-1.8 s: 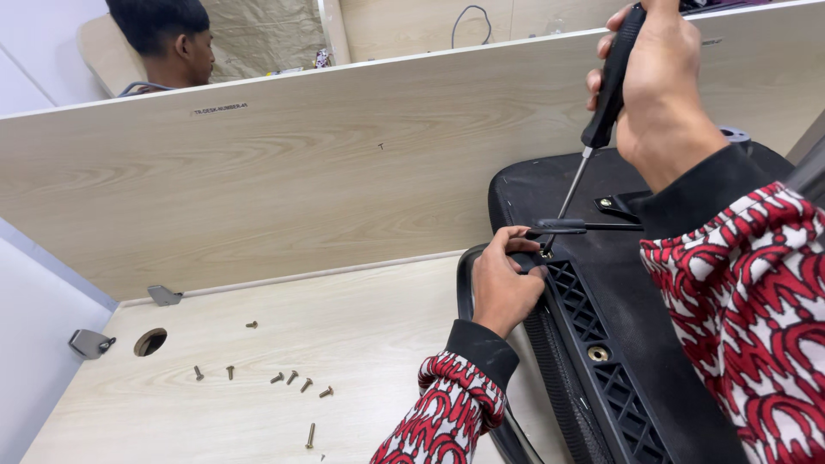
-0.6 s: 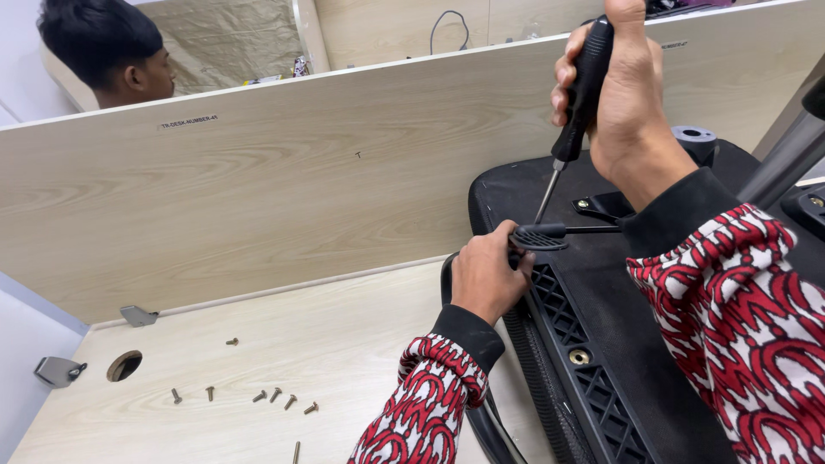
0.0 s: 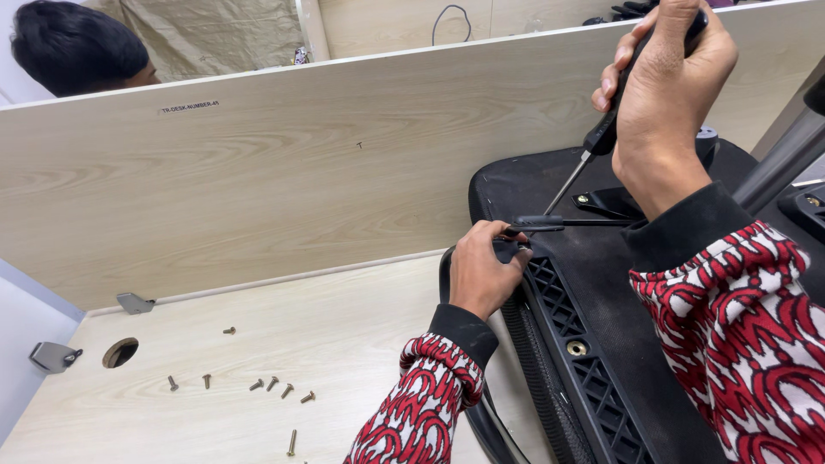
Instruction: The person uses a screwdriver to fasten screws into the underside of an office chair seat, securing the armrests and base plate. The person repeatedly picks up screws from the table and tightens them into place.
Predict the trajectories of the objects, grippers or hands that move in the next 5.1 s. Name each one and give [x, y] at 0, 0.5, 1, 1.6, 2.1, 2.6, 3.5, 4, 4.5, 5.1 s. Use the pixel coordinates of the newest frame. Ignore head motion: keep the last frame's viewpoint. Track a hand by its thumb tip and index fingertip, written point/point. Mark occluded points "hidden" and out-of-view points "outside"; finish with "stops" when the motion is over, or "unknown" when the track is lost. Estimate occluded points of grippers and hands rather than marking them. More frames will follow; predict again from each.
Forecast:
large black-handled screwdriver: [599, 138] [590, 134] [587, 140] [591, 139] [590, 138] [570, 136] [578, 144] [577, 135] [567, 143] [564, 135]
left hand: [528, 253]/[519, 239] [536, 275]/[524, 242] [536, 275]/[522, 242] [537, 275]/[523, 244] [537, 274]/[525, 243] [534, 251]/[521, 242] stops
right hand: [680, 2]/[640, 53] outside/[623, 32] outside/[619, 17] [640, 3]/[634, 17] outside/[623, 24] [605, 3]/[589, 34] [613, 21]/[604, 45] [618, 7]/[592, 44] [589, 10]/[582, 31] outside/[567, 36]

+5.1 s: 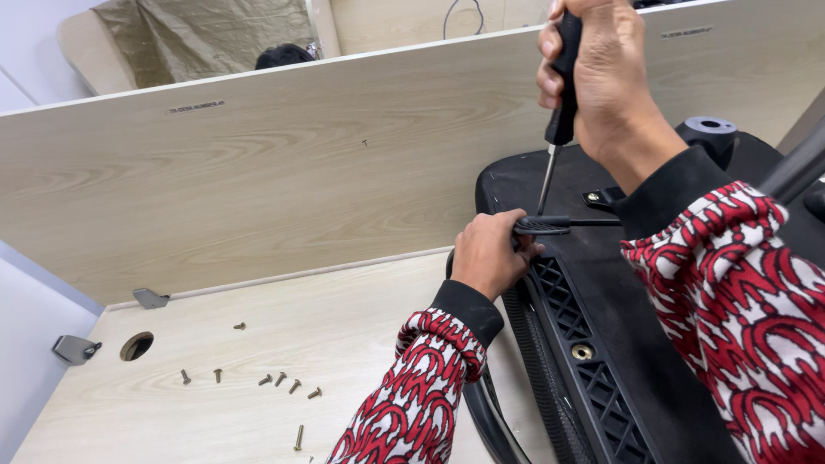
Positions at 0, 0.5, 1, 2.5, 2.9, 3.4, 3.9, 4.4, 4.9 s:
large black-handled screwdriver: [559, 129] [594, 124] [570, 130] [537, 121] [539, 119] [560, 122] [534, 116] [547, 122] [571, 122]
brass screw: hidden hidden [535, 260] hidden [532, 247] [531, 250] [509, 236] [529, 246] [531, 246]
left hand: [540, 247]/[523, 238] [536, 240]/[523, 221] [549, 291]/[523, 236] [575, 304]/[524, 226] [572, 305]/[523, 224] [568, 303]/[523, 226] [575, 299]/[534, 228] stops
right hand: outside/[560, 27] [619, 2]/[635, 2] [566, 77]/[575, 82] [525, 77]/[541, 59] [527, 79]/[546, 60] [556, 72]/[561, 88] [526, 66]/[539, 76] [546, 88]/[551, 86] [560, 90]/[557, 93]

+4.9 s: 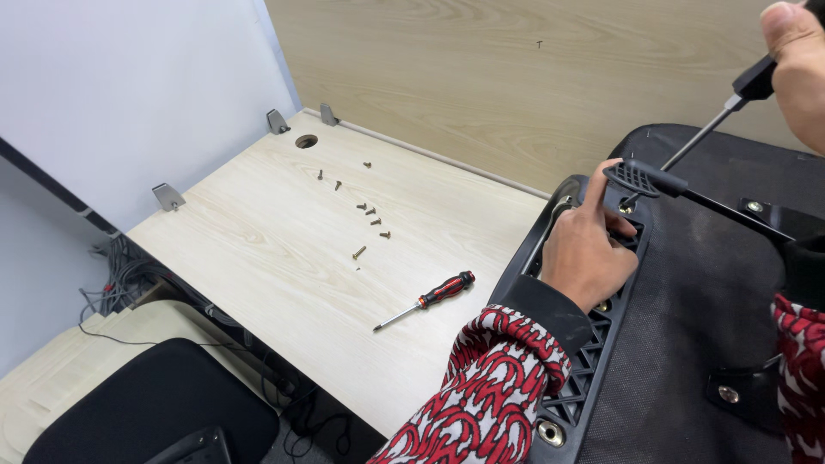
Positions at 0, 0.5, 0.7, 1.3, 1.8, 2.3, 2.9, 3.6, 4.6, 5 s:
large black-handled screwdriver: [754, 82] [734, 82] [716, 78] [714, 81] [729, 91] [752, 95] [746, 92] [738, 93] [723, 80] [713, 72]
brass screw: [625, 208] [622, 213] [620, 211] [614, 215] [619, 211] [615, 215] [612, 210] [610, 214] [621, 212] [629, 211]
left hand: [620, 250]/[618, 162] [614, 244]/[609, 164] [612, 241]/[610, 166] [608, 235]/[607, 166] [611, 240]/[606, 164] [607, 239]/[608, 164] [603, 237]/[604, 163] [603, 238]/[602, 168] [610, 244]/[612, 167] [632, 230]/[613, 169]
right hand: [755, 33]/[760, 42] [731, 22]/[736, 58] [716, 34]/[730, 48] [740, 34]/[730, 59] [768, 34]/[753, 62] [780, 38]/[766, 66] [785, 37]/[775, 65] [784, 39]/[774, 67] unknown

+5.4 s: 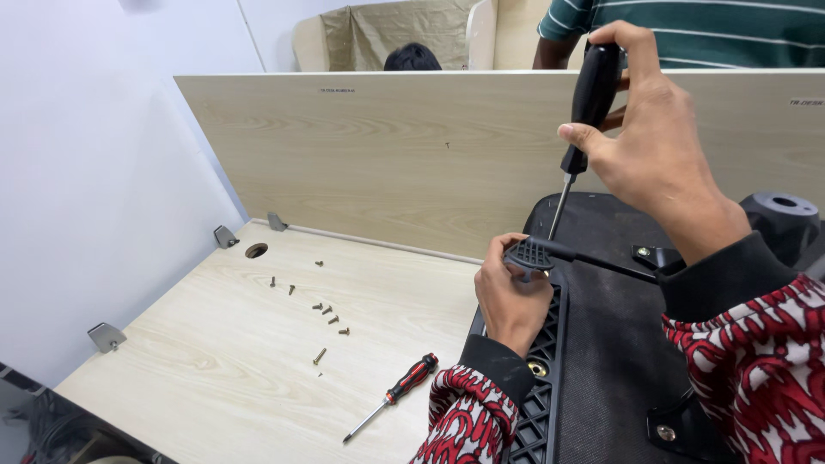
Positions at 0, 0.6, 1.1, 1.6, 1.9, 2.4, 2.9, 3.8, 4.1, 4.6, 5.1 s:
large black-handled screwdriver: [575, 159] [574, 165] [570, 162] [571, 167] [588, 167] [596, 172] [582, 176] [587, 173] [586, 165] [568, 174] [580, 163]
left hand: [539, 270]/[527, 243] [539, 271]/[527, 242] [542, 281]/[520, 237] [541, 263]/[520, 243] [543, 263]/[525, 244] [542, 267]/[527, 252] [548, 269]/[527, 254] [546, 270]/[529, 258] [543, 270]/[531, 260] [540, 267]/[528, 266] [541, 270]/[531, 267]
right hand: [565, 127]/[601, 40] [561, 135]/[594, 44] [565, 116]/[591, 83] [574, 128]/[611, 87] [594, 124]/[637, 85] [607, 131]/[643, 93] [587, 135]/[621, 110] [576, 143]/[605, 133] [578, 133]/[592, 116] [564, 148]/[583, 155] [570, 132]/[570, 147]

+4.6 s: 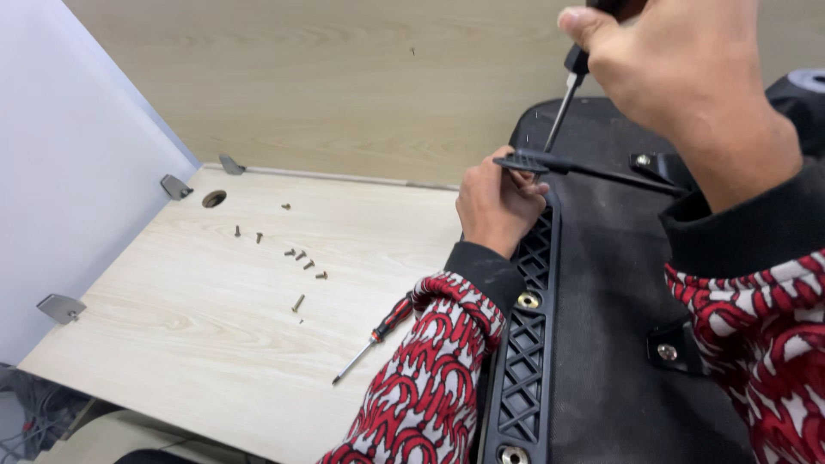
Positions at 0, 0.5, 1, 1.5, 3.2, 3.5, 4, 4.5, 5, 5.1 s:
large black-handled screwdriver: [580, 59] [592, 46] [596, 52] [601, 58] [585, 56] [567, 61] [550, 65] [581, 93] [599, 63] [588, 62]
right hand: [577, 22]/[600, 30] [581, 1]/[579, 24] [597, 6]/[609, 36] [592, 1]/[605, 37] outside outside/[589, 0] outside outside/[618, 4] outside/[632, 15] outside/[627, 15]

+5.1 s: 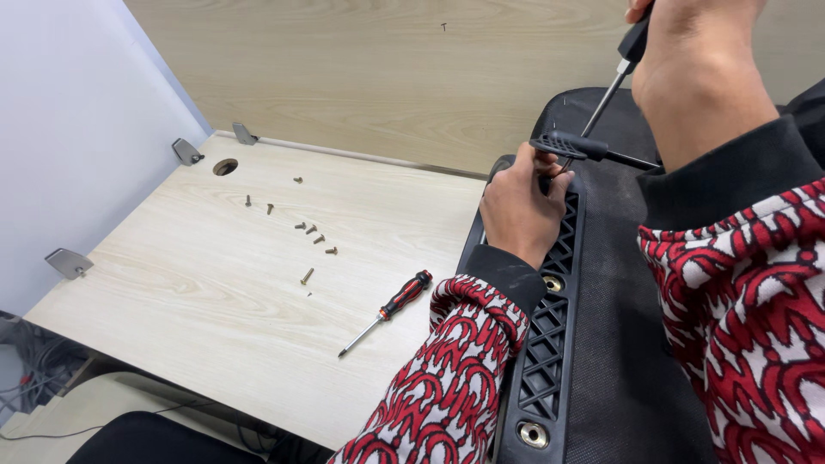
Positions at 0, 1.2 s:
large black-handled screwdriver: [634, 46] [651, 35]
right hand: outside outside/[659, 5]

